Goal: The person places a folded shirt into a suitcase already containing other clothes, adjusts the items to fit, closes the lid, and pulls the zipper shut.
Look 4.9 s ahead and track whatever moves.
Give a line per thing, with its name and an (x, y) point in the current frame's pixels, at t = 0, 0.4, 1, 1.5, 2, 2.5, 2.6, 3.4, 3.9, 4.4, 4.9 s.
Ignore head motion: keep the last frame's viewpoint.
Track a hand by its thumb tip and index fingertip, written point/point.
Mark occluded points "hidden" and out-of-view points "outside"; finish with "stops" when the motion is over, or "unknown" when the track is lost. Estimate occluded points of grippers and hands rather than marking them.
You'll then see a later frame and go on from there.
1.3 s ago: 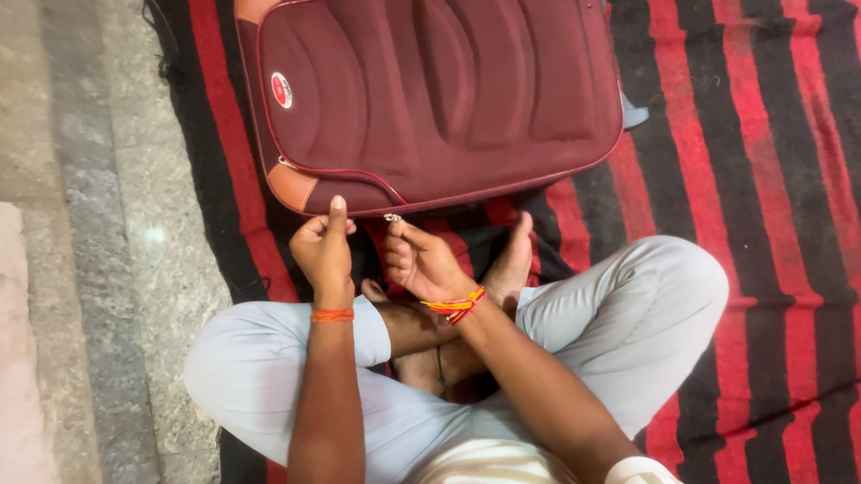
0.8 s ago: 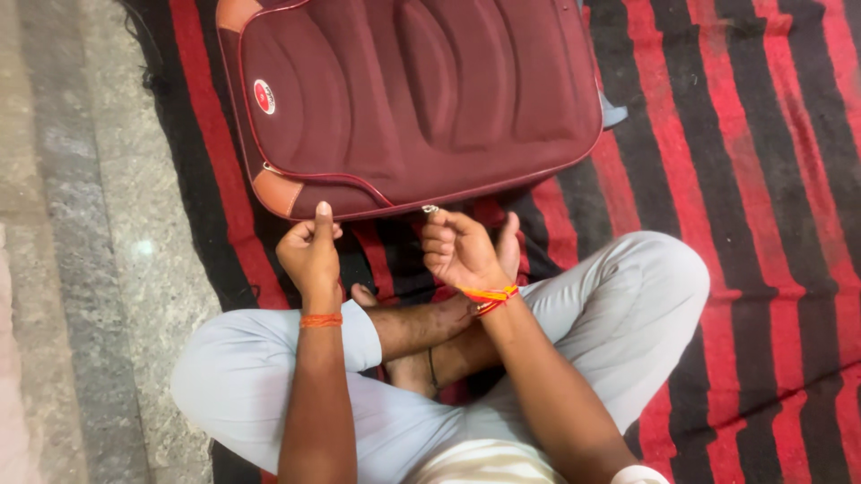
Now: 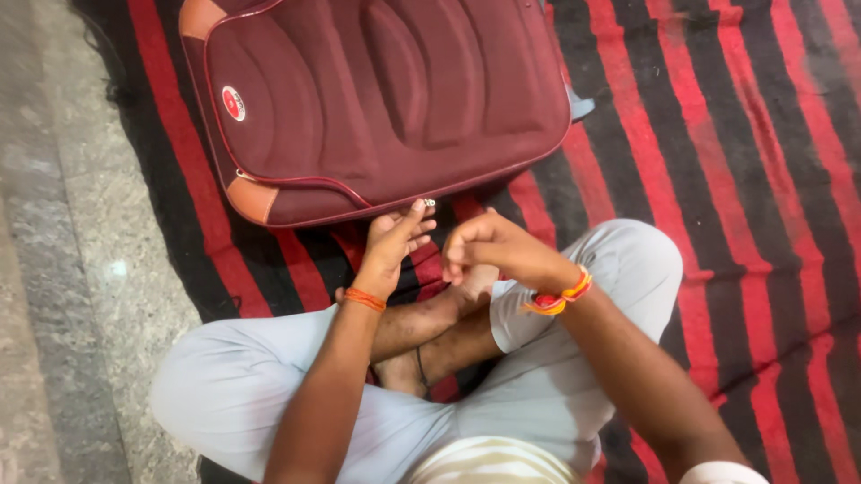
silver metal zipper pull: (429, 203) (426, 206) (420, 201) (412, 198) (414, 193) (436, 189) (436, 189) (445, 191) (442, 184) stops
left hand: (418, 204)/(428, 206) (420, 210)/(434, 214) (423, 212)/(432, 214) (394, 201)/(415, 210) (388, 193)/(413, 206) (389, 196)/(412, 208) (396, 198)/(420, 210) (441, 176)/(437, 127) (439, 201)/(432, 178) (435, 201)/(451, 194) (429, 193)/(449, 187)
right hand: (463, 242)/(457, 256) (431, 213)/(450, 203) (417, 210)/(430, 212) (423, 211)/(432, 214) (430, 202)/(444, 206) (449, 193)/(465, 195) (447, 194)/(464, 197) (446, 196)/(461, 194) (468, 145)/(471, 142) outside outside

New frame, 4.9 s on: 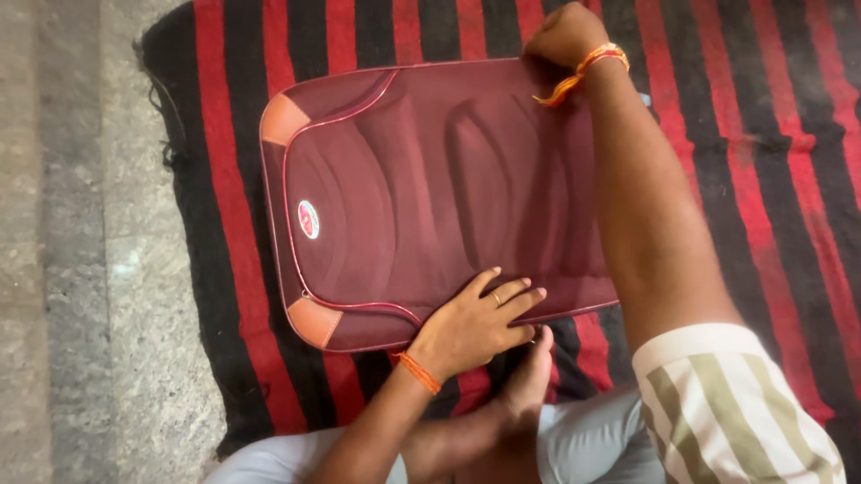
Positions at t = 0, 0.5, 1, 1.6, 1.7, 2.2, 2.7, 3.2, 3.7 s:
silver metal zipper pull: (526, 55) (534, 37) (549, 41) (631, 85) (632, 103) (661, 200) (633, 262) (536, 284) hidden
left hand: (510, 332)/(530, 327) (520, 329)/(530, 320) (514, 325)/(529, 319) (507, 319)/(529, 315) (512, 319)/(528, 316) (520, 316)/(536, 312) (521, 321)/(533, 314) (514, 307)/(524, 303) (510, 306)/(527, 299)
right hand: (532, 49)/(542, 42) (528, 48)/(527, 41) (552, 14)/(559, 18) (676, 90)/(682, 94) (678, 118)/(677, 120) (678, 178)/(676, 185) (645, 253)/(641, 257) (545, 278)/(545, 283) (548, 297)/(548, 292)

